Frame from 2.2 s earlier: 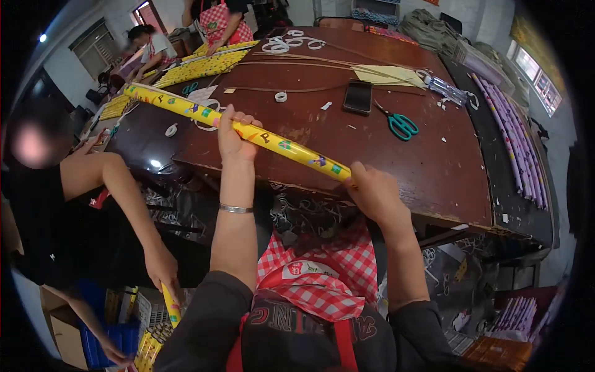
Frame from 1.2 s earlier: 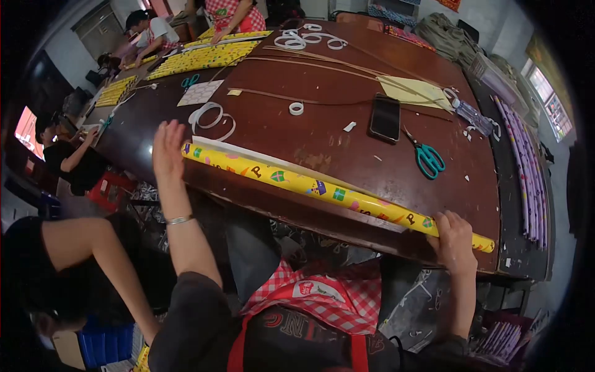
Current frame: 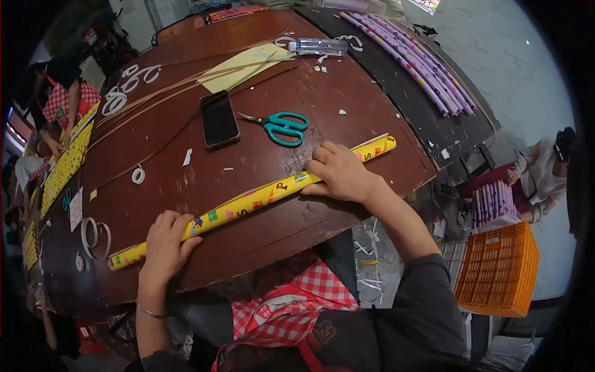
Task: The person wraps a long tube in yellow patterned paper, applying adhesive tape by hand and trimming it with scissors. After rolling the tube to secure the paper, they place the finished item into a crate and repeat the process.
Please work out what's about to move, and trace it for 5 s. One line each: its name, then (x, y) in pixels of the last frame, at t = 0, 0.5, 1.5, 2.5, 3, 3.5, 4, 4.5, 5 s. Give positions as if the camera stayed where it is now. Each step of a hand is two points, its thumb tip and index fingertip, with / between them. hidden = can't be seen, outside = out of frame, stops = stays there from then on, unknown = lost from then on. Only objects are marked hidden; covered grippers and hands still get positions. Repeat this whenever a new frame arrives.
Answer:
yellow patterned paper tube: (258, 198) (245, 209) (222, 233) (258, 226) (271, 244) (280, 242) stops
small white tape roll: (139, 175) (139, 175) (139, 175) (228, 156) (333, 174) (334, 171) (325, 165) (319, 154) (323, 157)
teal-handled scissors: (277, 126) (277, 126) (277, 126) (277, 126) (277, 126) (277, 126) (272, 125) (367, 134) (360, 168)
left hand: (197, 242)/(189, 220) (209, 248)/(185, 204) (195, 257)/(192, 237) (215, 164)/(222, 166) (329, 173)/(332, 182) (331, 178)/(338, 177) (325, 169)/(328, 177) (319, 158)/(328, 161) (323, 163)/(331, 166)
right hand: (306, 194)/(312, 171) (294, 205)/(284, 187) (295, 208)/(288, 196) (291, 218)/(296, 206) (295, 238)/(302, 225) (353, 176)/(353, 165) (293, 128)/(287, 119) (370, 149)/(366, 119) (366, 194)/(359, 148)

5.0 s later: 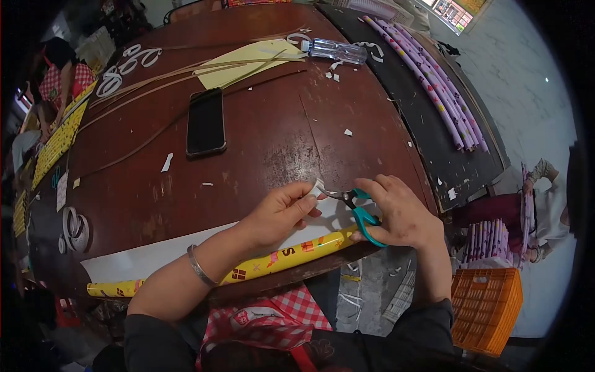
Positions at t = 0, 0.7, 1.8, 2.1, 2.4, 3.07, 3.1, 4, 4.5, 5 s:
small white tape roll: (315, 190) (312, 194) (320, 198) stops
teal-handled scissors: (357, 208) (351, 209) (323, 138) (327, 139) (361, 191) (358, 210) (358, 210) (357, 210) (371, 196) (325, 151)
left hand: (314, 198)/(323, 200) (314, 201)/(321, 204) (316, 206)/(321, 208) (319, 208)/(322, 210) (318, 209)/(323, 209) (319, 214)/(321, 216) stops
right hand: (357, 240)/(360, 184) (350, 239)/(352, 185) (335, 149)/(334, 132) (337, 151)/(339, 133) (361, 217)/(370, 172) (357, 244)/(368, 195) (356, 244)/(367, 195) (355, 241)/(367, 201) (366, 215)/(378, 188) (336, 163)/(339, 141)

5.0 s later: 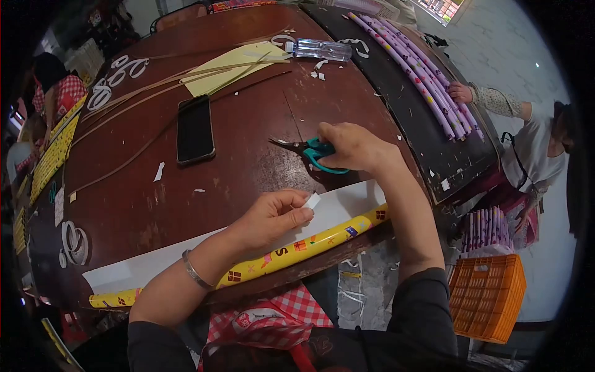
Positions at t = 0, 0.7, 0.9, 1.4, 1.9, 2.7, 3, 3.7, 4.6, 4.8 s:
small white tape roll: (311, 202) (312, 209) (310, 207) (305, 217) (299, 207) (293, 204) (292, 204) (291, 206) (284, 207) (285, 207)
left hand: (309, 213)/(315, 213) (313, 222)/(319, 215) (312, 224)/(314, 219) (310, 219)/(304, 224) (307, 224)/(300, 217) (302, 219)/(292, 211) (300, 218)/(292, 210) (300, 219)/(291, 212) (293, 213)/(281, 214) (294, 210)/(279, 215)
right hand: (325, 161)/(327, 140) (323, 214)/(325, 205) (334, 207)/(336, 200) (359, 201)/(361, 198) (368, 191)/(371, 191) (373, 184)/(379, 186) stops

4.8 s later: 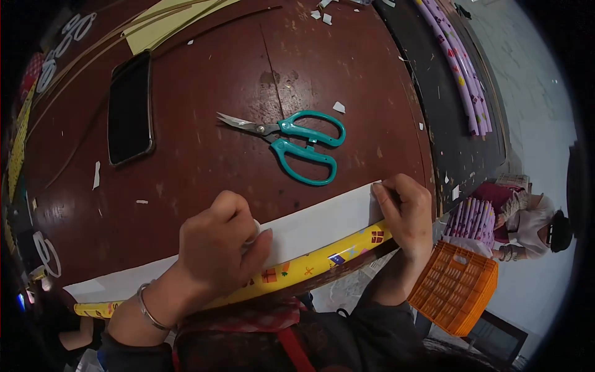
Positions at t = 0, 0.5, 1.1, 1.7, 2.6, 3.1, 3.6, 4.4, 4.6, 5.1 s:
small white tape roll: (254, 230) (253, 234) (255, 235) (252, 235) (246, 235) (254, 234) (258, 238) (180, 254) (141, 263) (114, 285)
left hand: (266, 235)/(245, 243) (259, 234)/(240, 242) (259, 234)/(243, 240) (259, 233)/(237, 242) (257, 233)/(239, 242) (259, 233)/(242, 238) (262, 243)/(246, 242) (193, 272)/(177, 263) (161, 280)/(138, 270) (119, 290)/(111, 291)
right hand: (378, 189)/(384, 192) (378, 188)/(384, 189) (377, 187)/(385, 190) (376, 194)/(382, 186) (382, 189)/(388, 182) (307, 256)/(317, 230) (291, 267)/(301, 236) (292, 267)/(303, 233) stops

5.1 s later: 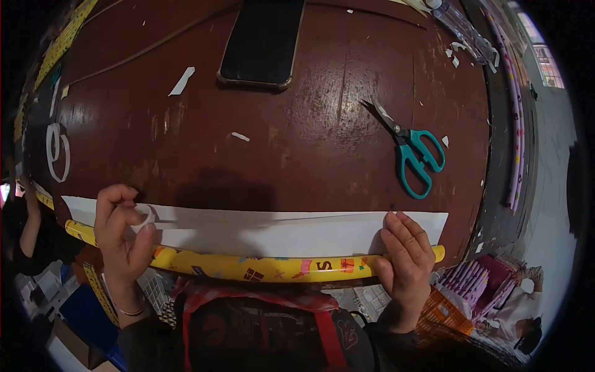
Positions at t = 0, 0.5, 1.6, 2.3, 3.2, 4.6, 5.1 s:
small white tape roll: (141, 219) (145, 208) (147, 206) (141, 210) (141, 209) (145, 209) (147, 209)
left hand: (147, 227)/(134, 225) (158, 216)/(141, 218) (162, 210)/(143, 213) (155, 212)/(138, 218) (154, 210)/(138, 217) (157, 209)/(142, 214) (157, 209)/(143, 212)
right hand: (365, 258)/(386, 233) (370, 256)/(386, 232) (379, 252)/(388, 232) (378, 253)/(388, 232) (380, 254)/(389, 233) (390, 253)/(390, 233) (376, 257)/(386, 234)

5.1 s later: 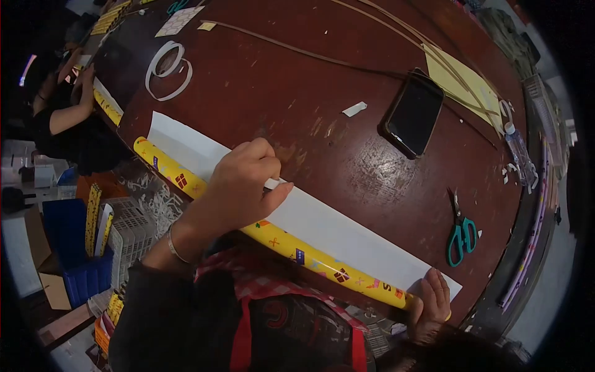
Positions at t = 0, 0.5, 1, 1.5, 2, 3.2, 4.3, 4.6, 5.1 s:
small white tape roll: (274, 183) (280, 183) (284, 187) (200, 148) (165, 126) (155, 118) stops
left hand: (284, 188)/(269, 183) (286, 186)/(277, 176) (284, 188)/(271, 176) (209, 165)/(197, 151) (172, 135)/(164, 129) (162, 119)/(157, 115) stops
right hand: (415, 295)/(424, 282) (272, 266)/(302, 215) (263, 249)/(288, 204) (267, 251)/(289, 207) (266, 254)/(291, 207) (267, 258)/(292, 213) (270, 259)/(293, 213) (270, 259)/(293, 213) (258, 251)/(279, 205)

